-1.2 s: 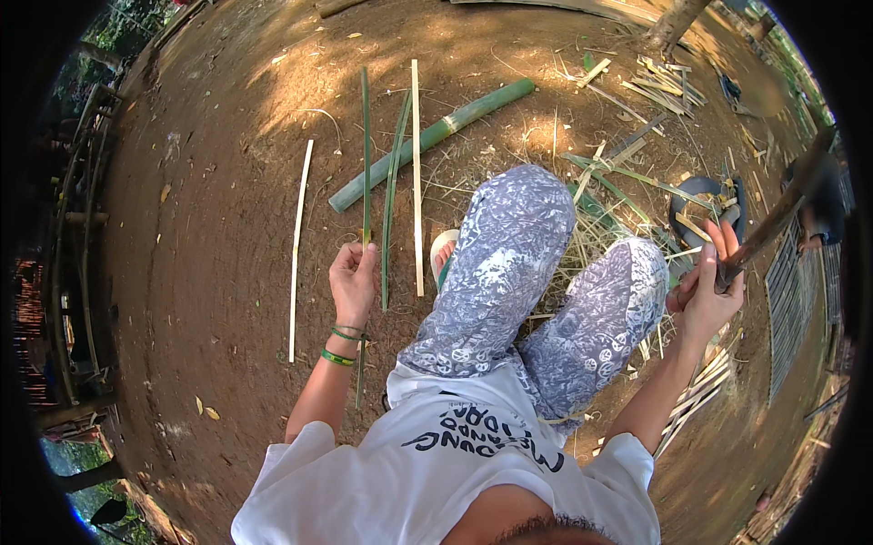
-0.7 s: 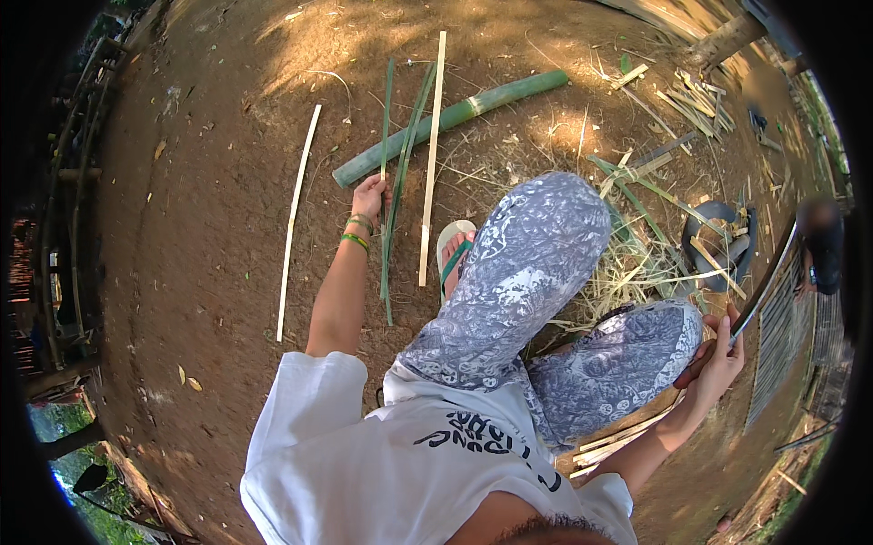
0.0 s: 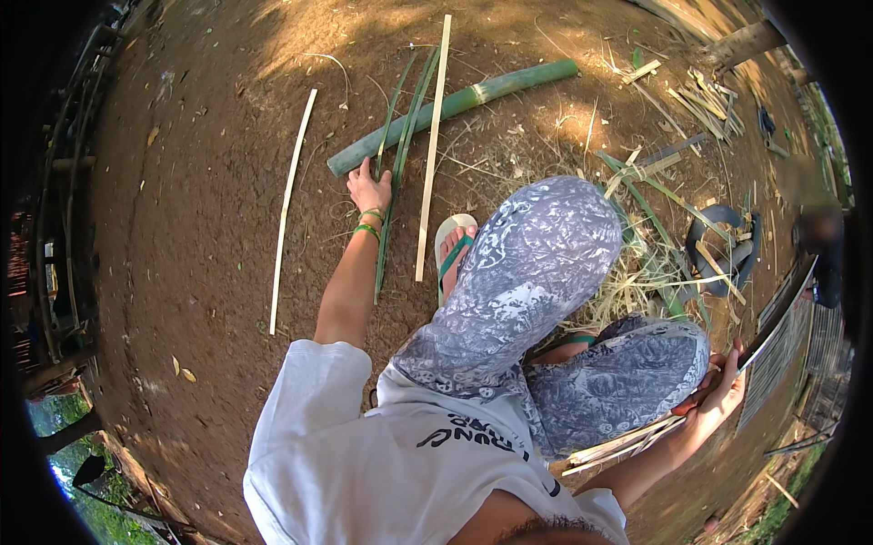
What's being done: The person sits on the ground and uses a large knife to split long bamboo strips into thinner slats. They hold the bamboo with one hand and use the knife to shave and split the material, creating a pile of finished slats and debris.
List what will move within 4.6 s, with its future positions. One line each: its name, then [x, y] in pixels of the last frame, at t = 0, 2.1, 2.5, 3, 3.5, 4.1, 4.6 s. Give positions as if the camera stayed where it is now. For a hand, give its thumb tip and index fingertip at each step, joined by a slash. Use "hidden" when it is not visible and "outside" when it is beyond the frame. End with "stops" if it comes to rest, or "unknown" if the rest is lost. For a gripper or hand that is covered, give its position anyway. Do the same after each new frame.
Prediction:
large knife with wooden handle: [758, 341] [758, 384] [760, 408] [768, 412] [754, 395] [756, 396] [775, 381]
wide pale bamboo strip: [432, 146] [704, 352] [682, 371] [645, 370] [627, 364] [651, 343] [699, 307]
left hand: [385, 170]/[372, 160] [569, 391]/[565, 390] [524, 407]/[519, 402] [454, 414]/[447, 424] [445, 403]/[428, 409] [418, 282]/[405, 301] [546, 392]/[574, 365]
right hand: [736, 350]/[737, 339] [757, 368]/[753, 352] [755, 378]/[758, 373] [753, 373]/[756, 376] [739, 363]/[740, 363] [749, 368]/[749, 364] [767, 351]/[766, 346]

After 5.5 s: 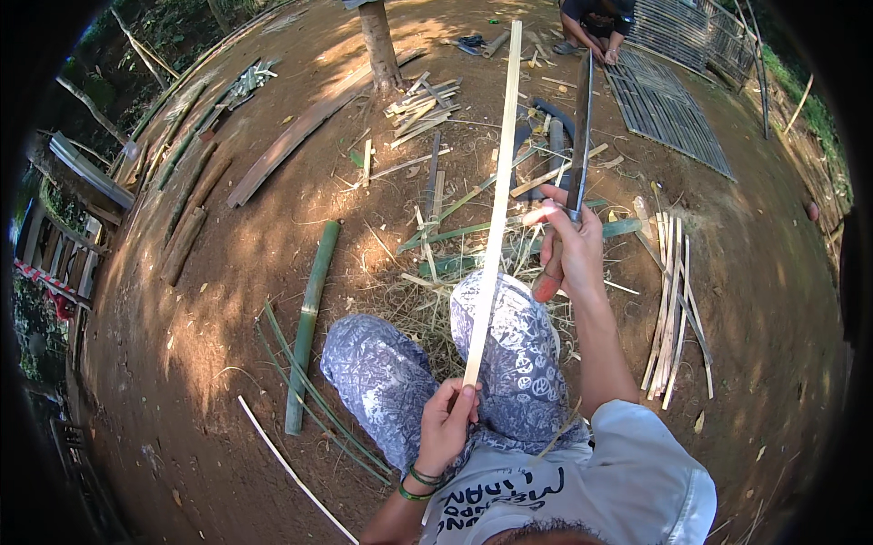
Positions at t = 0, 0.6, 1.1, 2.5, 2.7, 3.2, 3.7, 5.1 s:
large knife with wooden handle: [578, 177] [504, 259] [464, 281] [408, 123] [391, 69] outside [463, 25] [454, 22]
wide pale bamboo strip: [501, 204] [414, 269] [410, 289] [359, 253] [352, 215] [388, 204] [423, 200] [430, 215]
thin green bamboo strip: [303, 409] [303, 409] [303, 409] [286, 406] [209, 360] [281, 215] [454, 151] [463, 179]
left hand: [469, 390]/[479, 390] [420, 284]/[434, 279] [413, 277]/[422, 281] [300, 431]/[302, 428] [239, 394]/[236, 384] [287, 238]/[289, 212] [443, 325]/[449, 316] [464, 348]/[467, 342]
right hand: [547, 202]/[542, 191] [504, 333]/[493, 315] [476, 373]/[466, 349] [406, 218]/[411, 206] [376, 147]/[381, 136] outside [415, 79]/[409, 78] [414, 70]/[412, 71]

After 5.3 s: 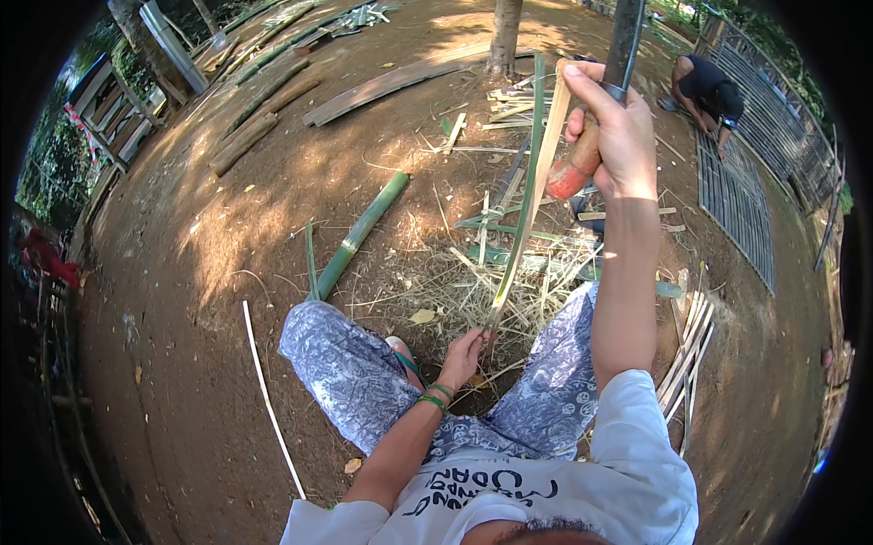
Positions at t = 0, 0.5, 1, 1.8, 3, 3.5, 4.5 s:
large knife with wooden handle: [621, 61] [619, 68] [600, 53] [608, 44] [695, 55] [694, 57] [696, 73]
wide pale bamboo strip: [537, 198] [542, 204] [522, 217] [525, 217] [508, 245] [512, 256] [511, 273]
thin green bamboo strip: [527, 198] [518, 199] [510, 200] [508, 206] [505, 138] hidden hidden
left hand: [480, 339]/[485, 335] [481, 345]/[484, 332] [514, 130]/[500, 92] [502, 113]/[500, 87] [476, 190]/[506, 141] [478, 205]/[500, 162] [483, 199]/[497, 158]
right hand: [569, 70]/[568, 71] [570, 72]/[568, 78] [535, 88]/[531, 92] [544, 96]/[543, 99] [535, 155]/[529, 134] [545, 160]/[536, 144] [538, 186]/[530, 168]

